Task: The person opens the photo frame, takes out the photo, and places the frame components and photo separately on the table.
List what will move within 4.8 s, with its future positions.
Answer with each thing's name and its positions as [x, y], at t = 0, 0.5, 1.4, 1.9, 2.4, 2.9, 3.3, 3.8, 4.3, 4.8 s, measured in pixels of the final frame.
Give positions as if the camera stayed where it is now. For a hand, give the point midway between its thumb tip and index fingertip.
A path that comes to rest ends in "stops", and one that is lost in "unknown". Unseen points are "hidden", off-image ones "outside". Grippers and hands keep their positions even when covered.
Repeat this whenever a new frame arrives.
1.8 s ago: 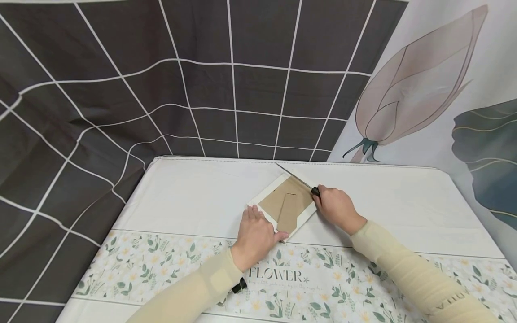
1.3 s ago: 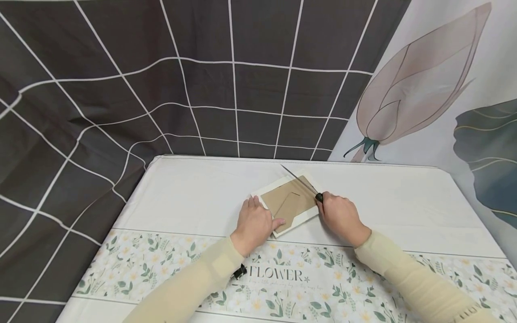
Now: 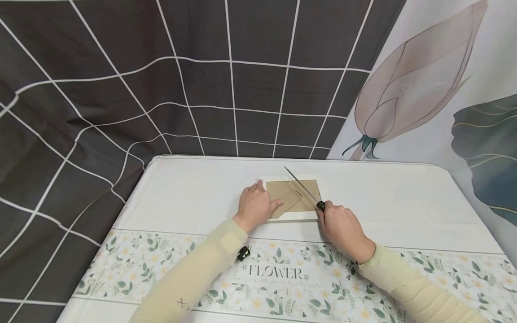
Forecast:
screwdriver with black and yellow handle: [319, 204] [321, 204] [323, 216] [322, 220] [318, 219] stops
left hand: [274, 204] [274, 197] [284, 194] [284, 196] unknown
right hand: [328, 214] [329, 214] [330, 230] [330, 234] [326, 233] [324, 232] stops

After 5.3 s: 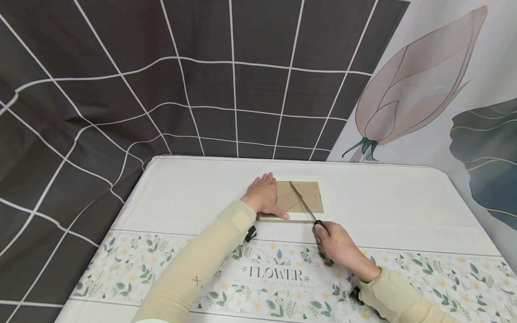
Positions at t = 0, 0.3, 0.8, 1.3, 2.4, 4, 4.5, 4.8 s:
screwdriver with black and yellow handle: [316, 221] [317, 220] [315, 221] [318, 220] [337, 217] hidden hidden [392, 216]
right hand: [321, 234] [320, 234] [320, 235] [321, 234] [343, 224] unknown

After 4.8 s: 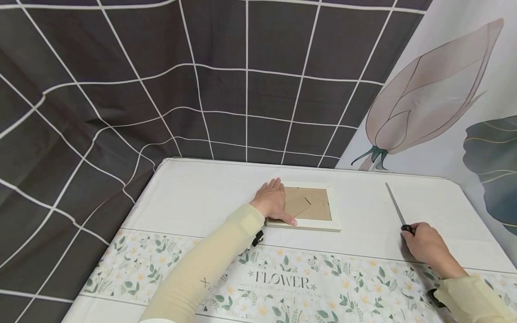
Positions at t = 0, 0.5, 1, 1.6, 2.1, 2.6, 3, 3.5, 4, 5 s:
right hand: [418, 233] [416, 234] [414, 233] [389, 223] [339, 229] [334, 232] [334, 231] [333, 225] [334, 218] [330, 208]

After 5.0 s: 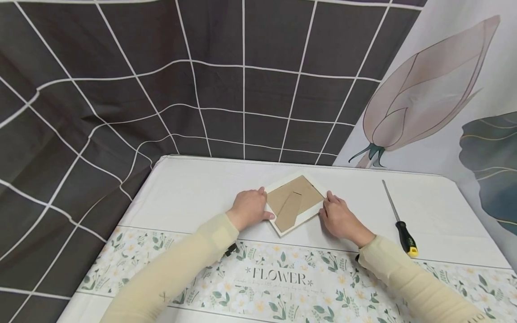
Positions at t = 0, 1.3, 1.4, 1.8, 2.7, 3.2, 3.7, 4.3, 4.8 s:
cream picture frame: [293, 203] [290, 204] [291, 204] [293, 203] [292, 203] [292, 203] [292, 203] [294, 200] [297, 192]
left hand: [273, 205] [284, 229] [286, 229] [291, 235] [293, 234] [294, 232] [295, 233] [295, 225] [299, 220]
right hand: [327, 205] [319, 188] [318, 188] [316, 184] [317, 180] [317, 174] [314, 175] [315, 168] [318, 158]

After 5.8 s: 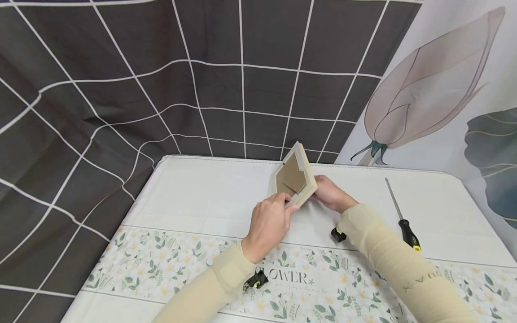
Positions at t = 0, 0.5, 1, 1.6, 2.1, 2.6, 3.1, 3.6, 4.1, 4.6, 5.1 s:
cream picture frame: [296, 177] [297, 177] [292, 173] [296, 174] [297, 181] [300, 185] [298, 193] [298, 195] stops
plant photo on brown backing board: [292, 177] [292, 175] [294, 174] [297, 172] [297, 181] [300, 185] [297, 192] [297, 195] [297, 197] stops
left hand: [298, 203] [300, 198] [297, 192] [299, 197] [294, 218] [269, 180] [284, 189] [283, 197] [283, 199] [284, 201] [285, 203]
right hand: [305, 179] [292, 191] [298, 186] [308, 182] [311, 186] [316, 187] [317, 192] [319, 193] stops

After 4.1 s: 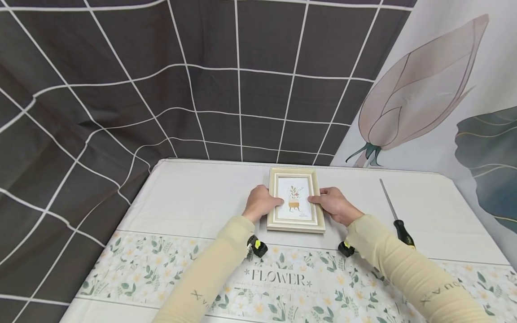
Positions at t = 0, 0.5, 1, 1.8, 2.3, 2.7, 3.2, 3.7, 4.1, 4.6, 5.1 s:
cream picture frame: [295, 199] [294, 200] [295, 201] [295, 199] [291, 197] [282, 196] [266, 194] [242, 194] [231, 196] stops
left hand: [280, 201] [281, 203] [282, 205] [282, 206] [276, 198] [268, 194] [249, 191] [226, 190] [214, 189] [211, 190] [209, 192]
right hand: [315, 197] [314, 198] [315, 198] [316, 196] [313, 194] [306, 191] [303, 191] [308, 193] [311, 194] stops

